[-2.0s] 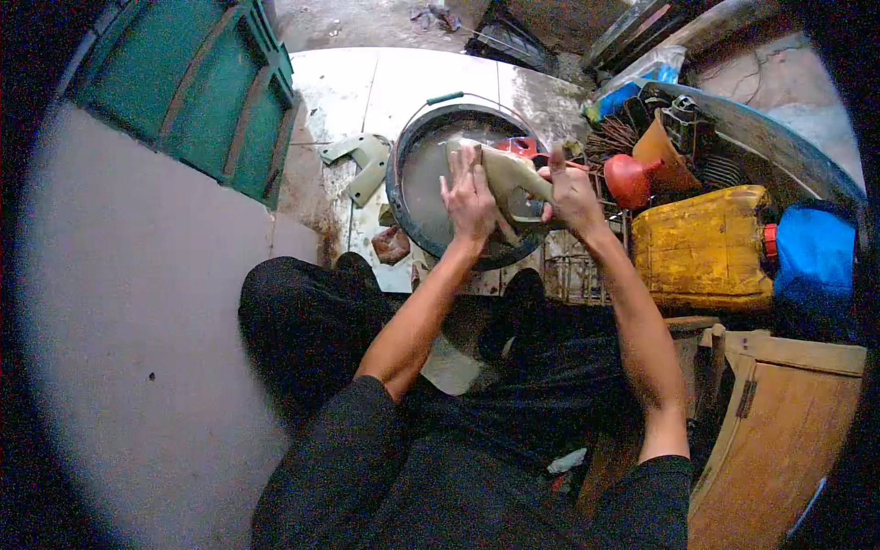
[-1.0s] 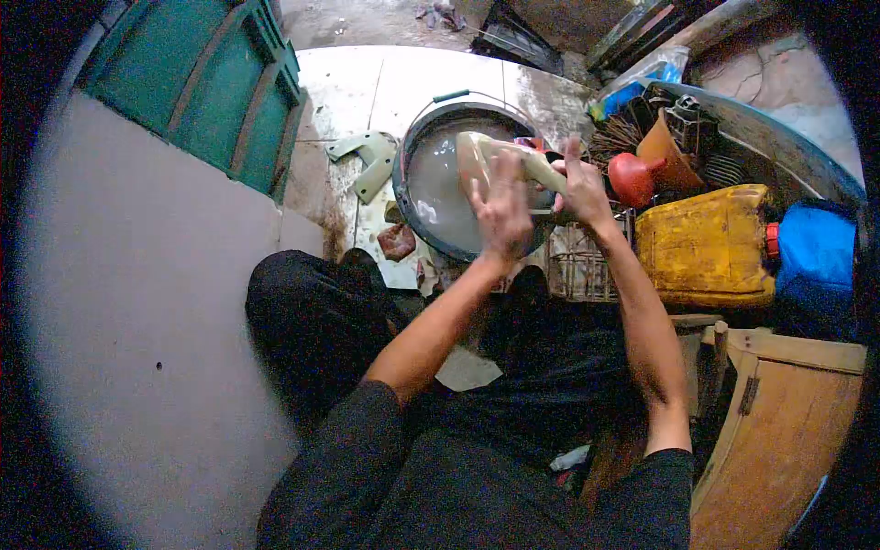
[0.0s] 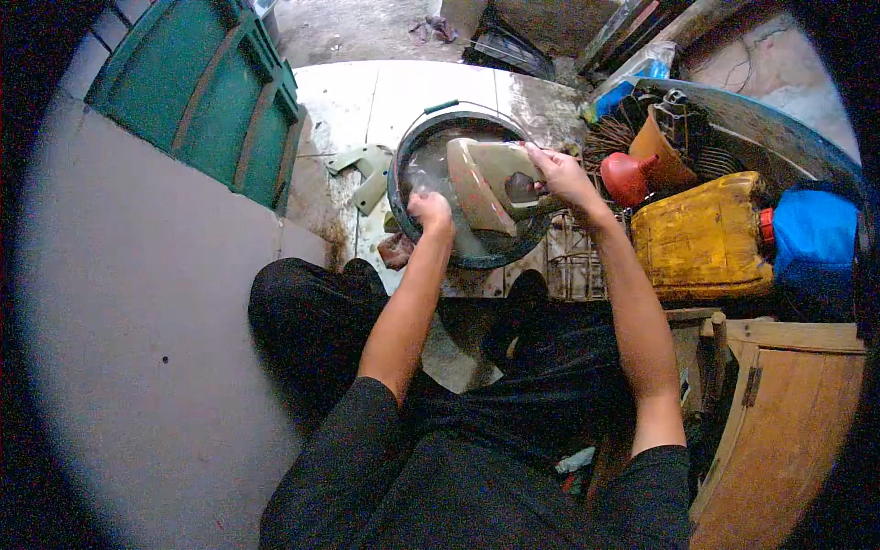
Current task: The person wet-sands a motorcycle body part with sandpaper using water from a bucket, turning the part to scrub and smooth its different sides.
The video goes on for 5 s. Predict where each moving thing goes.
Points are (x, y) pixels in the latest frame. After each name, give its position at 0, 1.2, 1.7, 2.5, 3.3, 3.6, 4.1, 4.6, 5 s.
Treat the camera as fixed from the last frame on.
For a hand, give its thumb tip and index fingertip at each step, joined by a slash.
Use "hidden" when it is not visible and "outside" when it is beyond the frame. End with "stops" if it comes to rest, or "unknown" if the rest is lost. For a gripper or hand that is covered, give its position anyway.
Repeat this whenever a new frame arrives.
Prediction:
small gray sandpaper piece: (418, 188) hidden hidden hidden hidden hidden (514, 198) (520, 196) (525, 194)
left hand: (427, 187)/(430, 187) (484, 179)/(483, 174) (519, 192)/(519, 160) (523, 209)/(522, 176) (519, 204)/(511, 172) (531, 222)/(528, 189) (528, 227)/(533, 194) (521, 215)/(525, 184) (527, 219)/(541, 191)
right hand: (526, 144)/(517, 163) (538, 144)/(510, 167) (566, 160)/(529, 178) (558, 158)/(524, 181) (563, 161)/(521, 184) (569, 159)/(516, 179) (586, 163)/(512, 180) (589, 161)/(513, 180) (561, 156)/(508, 168)

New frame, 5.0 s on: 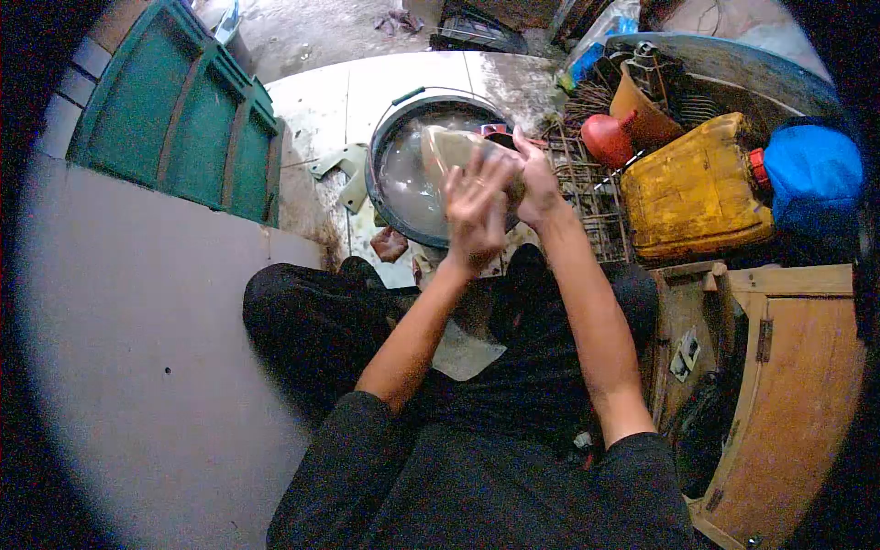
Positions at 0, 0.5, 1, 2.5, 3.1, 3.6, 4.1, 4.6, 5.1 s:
beige and red motorcycle body panel: (465, 159) (462, 157) (480, 167) (455, 177) (461, 158) (451, 158) (456, 153) (450, 160) (453, 163)
small gray sandpaper piece: (491, 166) (497, 163) hidden hidden hidden (477, 206) (468, 177) (469, 200) hidden
left hand: (497, 191)/(507, 160) (508, 203)/(520, 180) (490, 220)/(516, 195) (455, 237)/(453, 233) (472, 198)/(474, 165) (468, 235)/(465, 193) (463, 218)/(454, 174) (461, 229)/(458, 186) (448, 215)/(442, 186)
right hand: (526, 123)/(474, 143) (506, 130)/(482, 125) (477, 132)/(462, 138) (460, 150)/(451, 144) (466, 136)/(446, 146) (455, 138)/(445, 141) (459, 132)/(441, 140) (458, 126)/(449, 136) (460, 129)/(451, 140)

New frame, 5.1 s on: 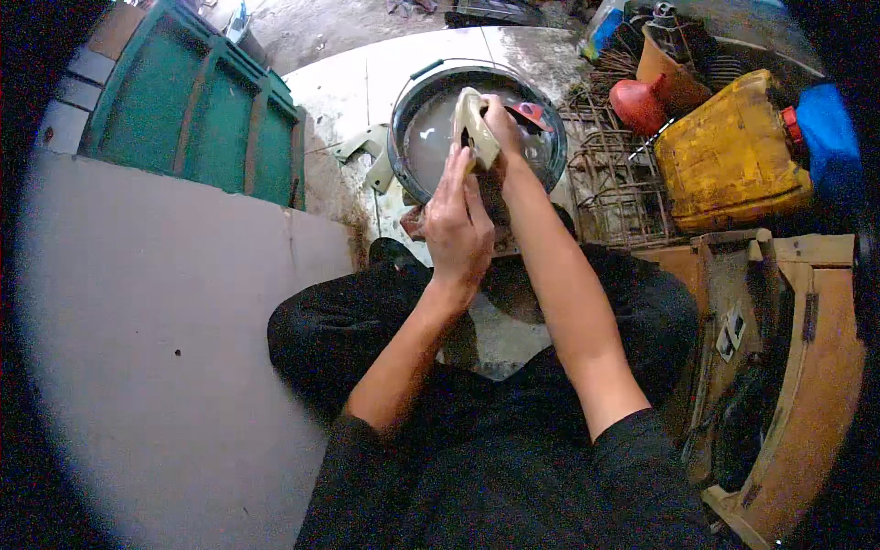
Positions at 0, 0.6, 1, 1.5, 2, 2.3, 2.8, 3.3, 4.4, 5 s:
beige and red motorcycle body panel: (477, 132) (477, 139) (483, 141) (485, 136) (481, 135) (485, 133) (485, 134) (483, 130) (495, 151) (509, 163)
small gray sandpaper piece: hidden hidden hidden hidden (516, 161) (506, 156) (465, 156) (507, 147) (530, 195) (500, 182)
left hand: (472, 179)/(464, 149) (503, 203)/(489, 156) (518, 207)/(515, 163) (515, 198)/(512, 152) (515, 204)/(510, 155) (508, 189)/(500, 146) (498, 183)/(494, 144) (508, 178)/(505, 137) (532, 226)/(527, 184) (508, 204)/(497, 175)
right hand: (482, 95)/(474, 108) (458, 103)/(471, 95) (469, 101)/(479, 102) (483, 104)/(491, 108) (495, 103)/(492, 110) (495, 100)/(483, 111) (474, 113)/(484, 109) (498, 104)/(485, 116) (511, 121)/(504, 123) (536, 182)/(531, 175)

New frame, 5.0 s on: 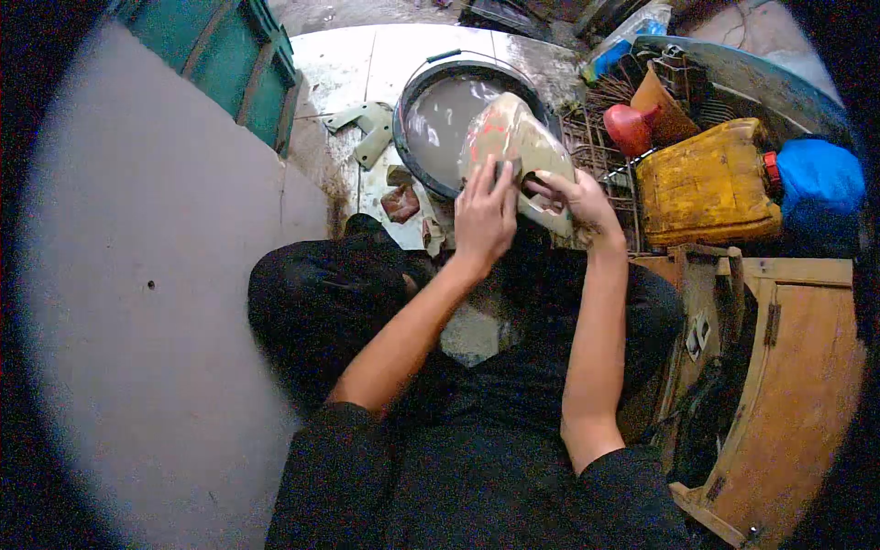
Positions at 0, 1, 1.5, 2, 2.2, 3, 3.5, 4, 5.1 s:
beige and red motorcycle body panel: (517, 154) (527, 147) (530, 146) (530, 141) (534, 145) (562, 155) (557, 158) (561, 149) (554, 148)
small gray sandpaper piece: (506, 169) (500, 138) (504, 149) (540, 169) (527, 130) (540, 116) (541, 119) (542, 122) (557, 154)
left hand: (510, 191)/(504, 163) (522, 162)/(496, 131) (518, 176)/(504, 145) (560, 197)/(551, 159) (550, 158)/(544, 124) (549, 121)/(547, 113) (549, 110)/(544, 107) (542, 122)/(550, 124) (543, 128)/(543, 124)
right hand: (541, 175)/(534, 169) (561, 193)/(542, 204) (564, 187)/(547, 200) (597, 194)/(574, 189) (589, 194)/(560, 202) (587, 187)/(559, 210) (577, 183)/(554, 200) (584, 176)/(555, 190) (572, 182)/(547, 196)

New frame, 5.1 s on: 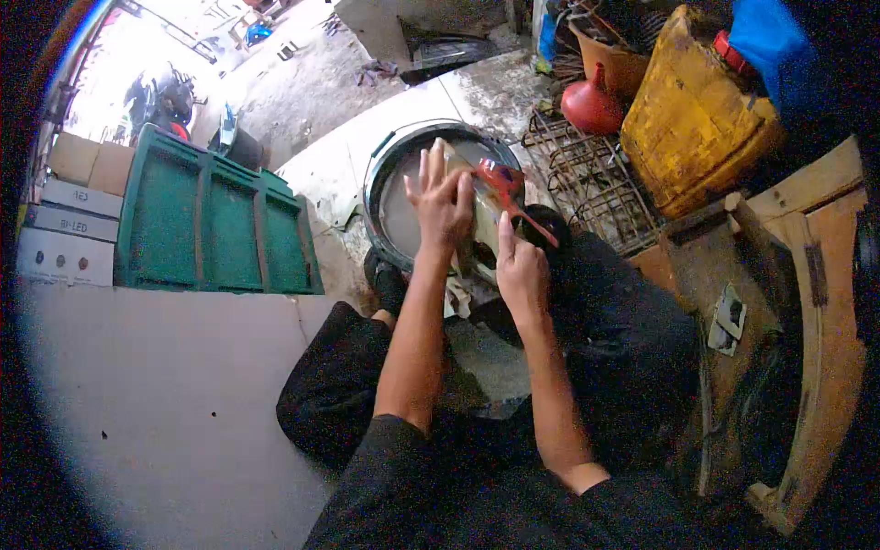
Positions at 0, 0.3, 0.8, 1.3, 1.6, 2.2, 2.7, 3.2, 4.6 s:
beige and red motorcycle body panel: (480, 197) (464, 194) (464, 194) (461, 193) (458, 198) (455, 200) (453, 203) (447, 201) (445, 206)
small gray sandpaper piece: (486, 201) (493, 208) (491, 211) (481, 215) (459, 214) (430, 205) hidden hidden hidden
left hand: (467, 179)/(471, 173) (491, 213)/(499, 199) (484, 215)/(494, 200) (491, 222)/(483, 196) (454, 222)/(445, 207) (472, 221)/(452, 192) (446, 211)/(425, 206) (456, 210)/(426, 201) (423, 195)/(417, 191)
right hand: (506, 223)/(503, 242) (505, 215)/(502, 237) (501, 218)/(500, 237) (504, 219)/(498, 241) (503, 216)/(501, 237) (497, 224)/(496, 251) (484, 231)/(488, 234) (490, 243)/(494, 242) (481, 228)/(484, 228)

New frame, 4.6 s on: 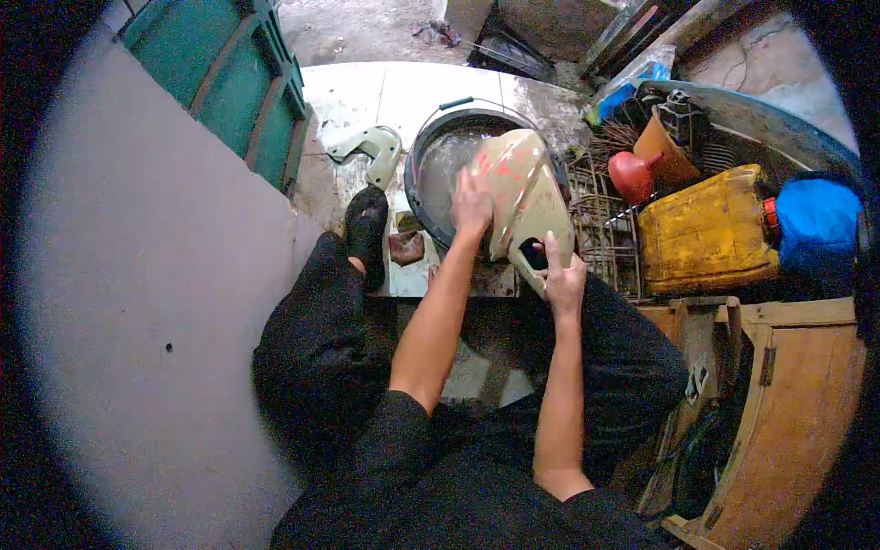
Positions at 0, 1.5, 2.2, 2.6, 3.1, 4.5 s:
small gray sandpaper piece: hidden hidden (500, 224) (544, 210) (532, 226) (535, 234)
left hand: (480, 173)/(466, 164) (521, 208)/(492, 188) (519, 232)/(501, 215) (552, 233)/(540, 203) (540, 251)/(529, 216) (521, 252)/(527, 216)
right hand: (553, 234)/(542, 234) (564, 238)/(539, 253) (570, 233)/(535, 252) (565, 241)/(550, 229) (570, 239)/(547, 228) (567, 239)/(542, 235)

